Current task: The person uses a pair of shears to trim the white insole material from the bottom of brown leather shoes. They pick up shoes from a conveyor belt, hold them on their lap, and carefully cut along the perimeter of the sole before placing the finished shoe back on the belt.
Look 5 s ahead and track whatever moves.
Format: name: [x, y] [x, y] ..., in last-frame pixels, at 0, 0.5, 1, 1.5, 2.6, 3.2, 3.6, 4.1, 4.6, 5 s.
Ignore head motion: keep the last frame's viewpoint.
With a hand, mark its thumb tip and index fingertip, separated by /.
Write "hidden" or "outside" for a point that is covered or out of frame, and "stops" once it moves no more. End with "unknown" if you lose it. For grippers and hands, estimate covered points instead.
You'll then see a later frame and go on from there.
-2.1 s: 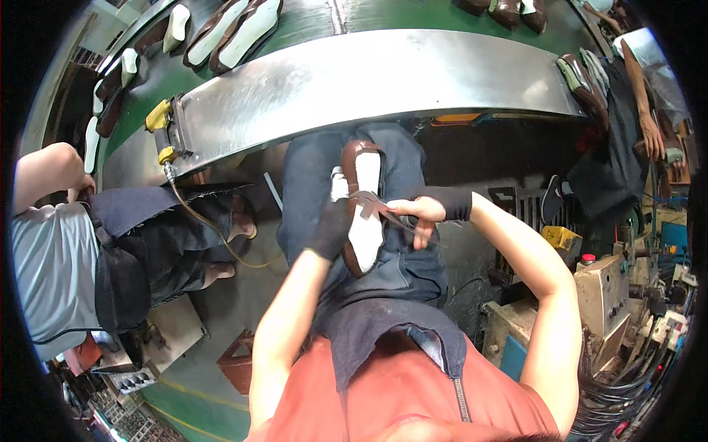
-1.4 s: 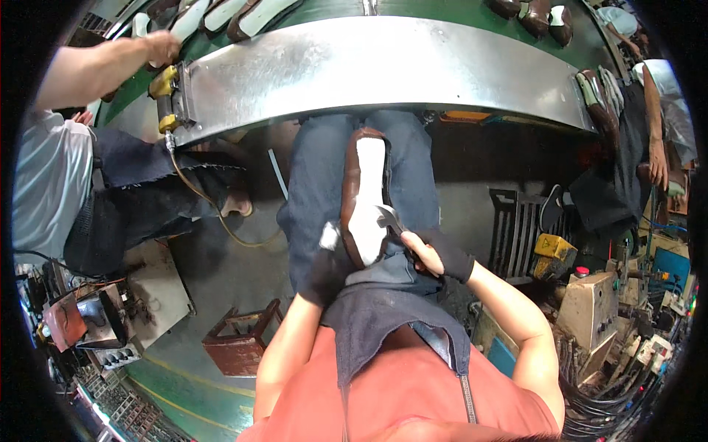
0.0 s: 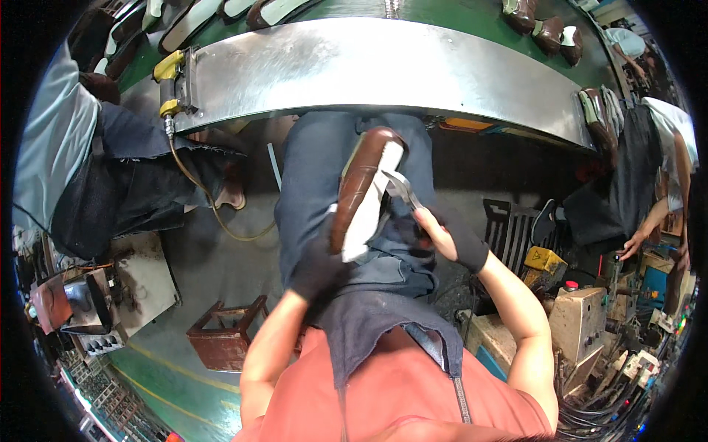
metal shears (pincer tool): [408, 196] [426, 225] [391, 202] [397, 206] [422, 191] [419, 210] [423, 186] [436, 212] [399, 188] [404, 175]
brown leather shoe with white insole: [366, 192] [375, 187] [372, 167] [368, 162] [378, 175] [382, 180] [377, 184] [368, 187] [451, 9] [500, 0]
left hand: [357, 248]/[341, 217] [370, 205]/[361, 177] [375, 215]/[361, 186] [368, 182]/[340, 155] [380, 169]/[367, 154] [383, 165]/[376, 156] [375, 178]/[370, 159] [371, 195]/[364, 166] outside [372, 4]/outside
right hand: [416, 215]/[420, 230] [433, 234]/[433, 252] [397, 216]/[416, 209] [404, 233]/[422, 226] [432, 206]/[449, 210] [429, 228]/[435, 232] [428, 196]/[429, 213] [436, 224]/[417, 242] [405, 190]/[397, 187] [414, 166]/[396, 177]

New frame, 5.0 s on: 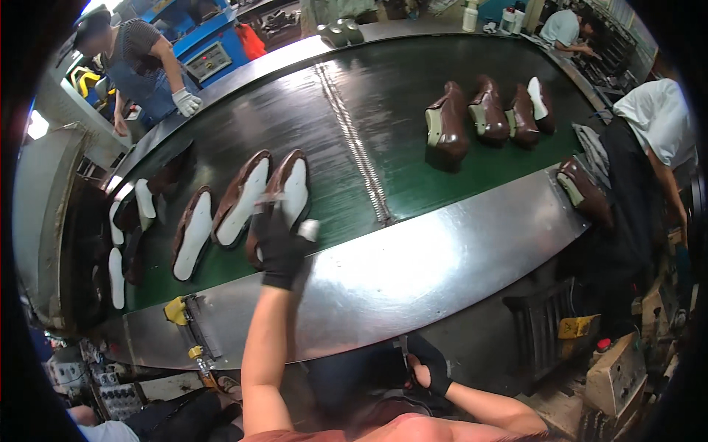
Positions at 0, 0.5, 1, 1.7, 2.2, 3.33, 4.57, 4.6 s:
metal shears (pincer tool): [406, 360] [402, 363] [398, 363] [411, 396] [383, 441] [390, 377] [386, 395] [389, 399]
brown leather shoe with white insole: [285, 199] [279, 206] [281, 207] [348, 425] outside [365, 389] [372, 390] [372, 390]
left hand: [313, 230]/[291, 207] [269, 251]/[256, 232] [278, 240]/[267, 228] [357, 440]/[347, 417] outside [373, 415]/[350, 389] [379, 406]/[354, 387] [376, 401]/[354, 383]
right hand: [411, 352]/[400, 361] [405, 363]/[396, 368] [402, 364]/[394, 381] [416, 410]/[405, 412] outside [389, 395]/[395, 392] [392, 403]/[406, 394] [394, 404]/[409, 401]

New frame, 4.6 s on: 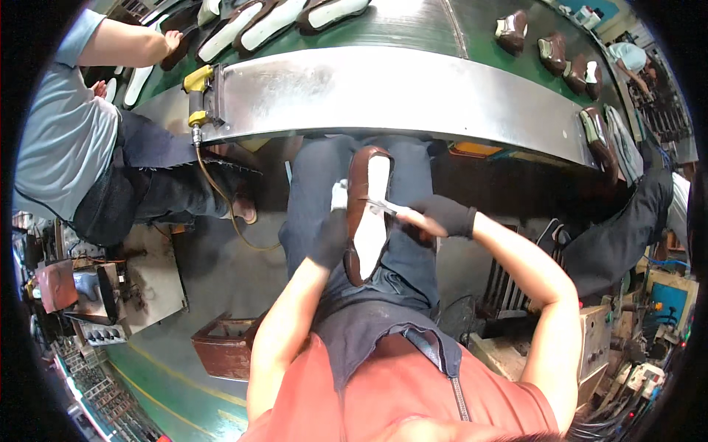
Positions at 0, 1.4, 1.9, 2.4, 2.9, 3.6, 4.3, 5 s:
metal shears (pincer tool): [393, 211] [416, 236] [388, 251] [415, 251] [448, 239] [407, 220] [413, 195] [400, 220]
brown leather shoe with white insole: [367, 215] [383, 214] [389, 211] [385, 215] [399, 197] [389, 185] [389, 193] [391, 194]
left hand: [372, 219]/[355, 195] [360, 245]/[365, 237] [388, 260]/[360, 227] [366, 264]/[348, 226] [383, 225]/[373, 197] [377, 203]/[356, 177] [371, 176]/[383, 174] [374, 164]/[389, 161]
right hand: [400, 214]/[410, 228] [420, 245]/[422, 262] [401, 264]/[406, 264] [422, 264]/[422, 276] [451, 253]/[436, 258] [417, 228]/[432, 237] [423, 205]/[429, 214] [415, 239]/[425, 233]

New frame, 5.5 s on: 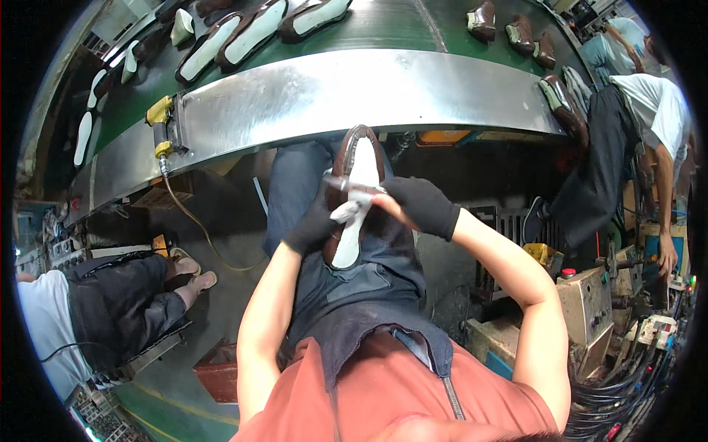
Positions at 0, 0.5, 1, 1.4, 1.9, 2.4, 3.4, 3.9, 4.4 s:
metal shears (pincer tool): [357, 188] [402, 237] [395, 223] [380, 187] [381, 209] [379, 208] [354, 231] [359, 248] [368, 301]
brown leather shoe with white insole: [354, 197] [346, 201] [351, 74] [402, 5] stops
brown leather shoe with white insole: [316, 18] [316, 18] [316, 18] [316, 18] [323, 20] [301, 31] [338, 277] [340, 279] [343, 270]
left hand: [353, 205]/[349, 183] [356, 214]/[333, 171] [355, 63]/[359, 62] [335, 44]/[331, 26] [323, 33]/[302, 13] [276, 43]/[286, 43] [352, 290]/[344, 258] [347, 303]/[328, 265] [351, 301]/[330, 255]
right hand: [380, 209]/[387, 206] [408, 245]/[398, 266] [397, 227]/[390, 229] [383, 186]/[377, 195] [383, 205]/[374, 223] [383, 200]/[375, 222] [351, 288]/[346, 240] [352, 301]/[349, 247] [360, 312]/[374, 292]

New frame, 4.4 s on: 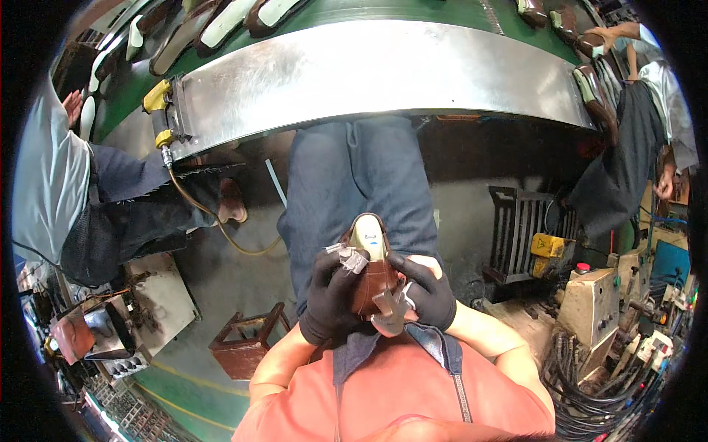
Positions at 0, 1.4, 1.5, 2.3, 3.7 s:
metal shears (pincer tool): [396, 301] [393, 198] [394, 198] [403, 228] [380, 225]
brown leather shoe with white insole: [371, 265] [370, 200] [370, 200] [370, 204] [370, 189]
left hand: [379, 299]/[361, 258] [377, 221]/[347, 190] [364, 212]/[349, 187] [351, 232]/[367, 218] [367, 235]/[367, 225]
right hand: [387, 311]/[403, 292] [401, 208]/[418, 203] [400, 209]/[417, 204] [408, 231]/[411, 247] [395, 240]/[402, 248]

